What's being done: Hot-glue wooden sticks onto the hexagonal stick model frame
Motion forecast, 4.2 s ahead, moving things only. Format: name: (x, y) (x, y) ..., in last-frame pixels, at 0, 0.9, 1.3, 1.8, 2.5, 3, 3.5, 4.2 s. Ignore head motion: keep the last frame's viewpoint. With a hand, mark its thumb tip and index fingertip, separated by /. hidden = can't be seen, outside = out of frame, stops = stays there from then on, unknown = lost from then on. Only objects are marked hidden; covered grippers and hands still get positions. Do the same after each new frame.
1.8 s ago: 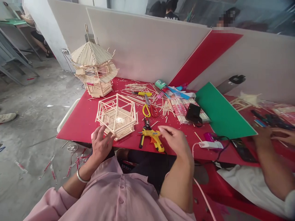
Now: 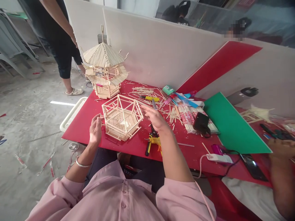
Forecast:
thin wooden stick: hidden hidden hidden hidden (137, 145) (131, 146) (119, 138) (106, 120)
left hand: (98, 117)/(105, 118) (106, 141)/(111, 128) (142, 154)/(150, 146) (128, 150)/(135, 143) (139, 145)/(140, 148) (134, 145)/(133, 148) (111, 140)/(116, 138) (101, 121)/(102, 123)
right hand: (145, 114)/(139, 105) (166, 119)/(163, 117) (146, 108)/(145, 108) (142, 105)/(142, 105) (132, 152)/(128, 153) (127, 159)/(124, 160) (130, 145)/(127, 145) (124, 130)/(133, 119)

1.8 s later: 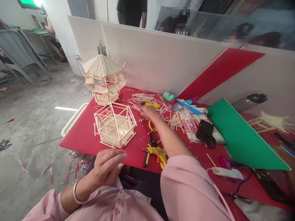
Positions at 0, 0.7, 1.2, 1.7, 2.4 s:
thin wooden stick: hidden (133, 156) (126, 157) (113, 148) (101, 129)
left hand: (120, 162)/(128, 156) (134, 156)/(135, 159) (128, 157)/(128, 159) (105, 150)/(110, 148) (96, 130)/(98, 131)
right hand: (141, 112)/(141, 111) (126, 163)/(124, 164) (121, 171)/(119, 171) (125, 157)/(123, 156) (120, 139)/(129, 128)

